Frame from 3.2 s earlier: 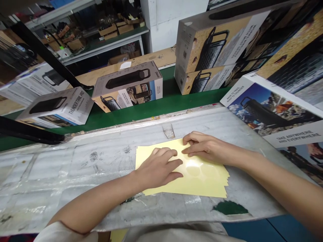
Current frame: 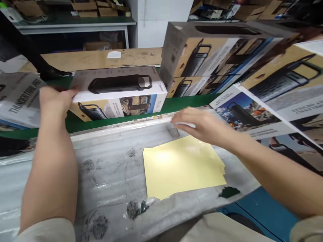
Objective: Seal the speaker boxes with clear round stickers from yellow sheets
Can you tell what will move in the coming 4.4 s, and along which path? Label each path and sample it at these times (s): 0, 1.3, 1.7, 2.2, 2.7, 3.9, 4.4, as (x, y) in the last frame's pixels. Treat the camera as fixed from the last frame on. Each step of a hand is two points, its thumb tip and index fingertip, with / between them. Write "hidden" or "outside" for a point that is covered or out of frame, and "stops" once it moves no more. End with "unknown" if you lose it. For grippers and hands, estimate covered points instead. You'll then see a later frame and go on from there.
gray speaker box: hidden (113, 93) (113, 93) (114, 100) (114, 102) (100, 93) (105, 95)
right hand: (175, 124)/(168, 125) (196, 156)/(189, 160) (216, 145)/(216, 150) (135, 84)/(134, 73) (96, 72)/(93, 65) (199, 142)/(192, 143) (202, 168)/(198, 176)

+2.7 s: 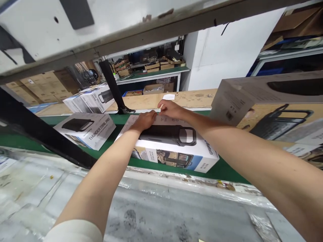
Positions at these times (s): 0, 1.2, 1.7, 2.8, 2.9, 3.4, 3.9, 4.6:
gray speaker box: (168, 142) (161, 136) (176, 152) (162, 153) (153, 147) (127, 136) (121, 136) (121, 137)
left hand: (156, 114)/(156, 117) (169, 116)/(162, 114) outside (203, 146)/(190, 128) (188, 142)/(180, 128) (154, 134)/(151, 124) (151, 133)/(149, 125) (151, 133)/(148, 122)
right hand: (159, 114)/(159, 109) outside unknown

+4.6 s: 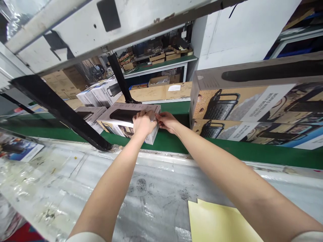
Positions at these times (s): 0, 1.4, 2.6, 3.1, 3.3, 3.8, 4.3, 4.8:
gray speaker box: (129, 122) (121, 122) stops
left hand: (154, 120)/(152, 111) outside outside outside unknown
right hand: (154, 115)/(156, 117) outside outside outside outside unknown

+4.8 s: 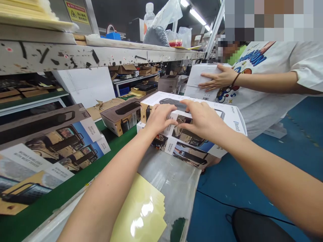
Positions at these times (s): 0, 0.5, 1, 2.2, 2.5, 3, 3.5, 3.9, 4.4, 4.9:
gray speaker box: (122, 116) (122, 116) (122, 116) (122, 116) (122, 116) (122, 116) (113, 122) (112, 125) (106, 128) (104, 129)
left hand: (177, 122)/(176, 109) (175, 122)/(183, 112) (116, 200)/(118, 193) (117, 220)/(122, 221) (116, 219)/(122, 221) (116, 222)/(121, 228) (117, 135)/(115, 125) (109, 135)/(107, 126) (107, 137)/(104, 131) (105, 138)/(102, 132)
right hand: (177, 121)/(180, 102) (192, 110)/(191, 107) (135, 228)/(131, 240) (131, 239)/outside (136, 232)/outside (139, 233)/(143, 237) (144, 196)/(141, 193) (124, 149)/(122, 148) (116, 129)/(114, 128) (112, 130)/(107, 128)

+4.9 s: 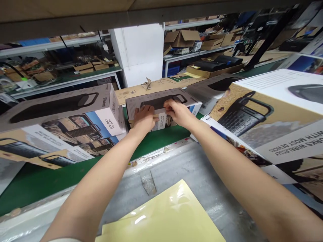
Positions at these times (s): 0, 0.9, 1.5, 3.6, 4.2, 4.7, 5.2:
gray speaker box: (161, 110) (158, 111) (153, 112) (150, 118) stops
left hand: (156, 119)/(154, 112) (151, 121)/(150, 113) (149, 122)/(156, 112) (116, 123)/(101, 119) unknown
right hand: (168, 112)/(163, 108) (160, 113)/(160, 103) (165, 111)/(165, 108) unknown

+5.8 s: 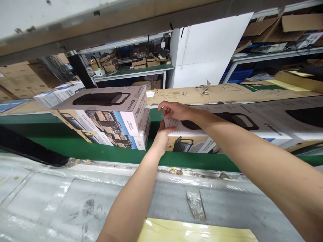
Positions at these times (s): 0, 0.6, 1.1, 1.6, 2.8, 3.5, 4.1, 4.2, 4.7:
gray speaker box: (220, 129) (214, 129) (209, 128) (198, 130) (188, 145) stops
yellow sticker sheet: (197, 233) (197, 233) (197, 233) (197, 233) outside hidden hidden hidden hidden
left hand: (176, 127)/(172, 116) (171, 128)/(168, 118) (167, 127)/(160, 120) (165, 124)/(163, 119) outside outside outside stops
right hand: (164, 117)/(159, 112) (170, 119)/(158, 120) (161, 118)/(156, 123) (228, 188)/(210, 170) outside outside outside outside outside

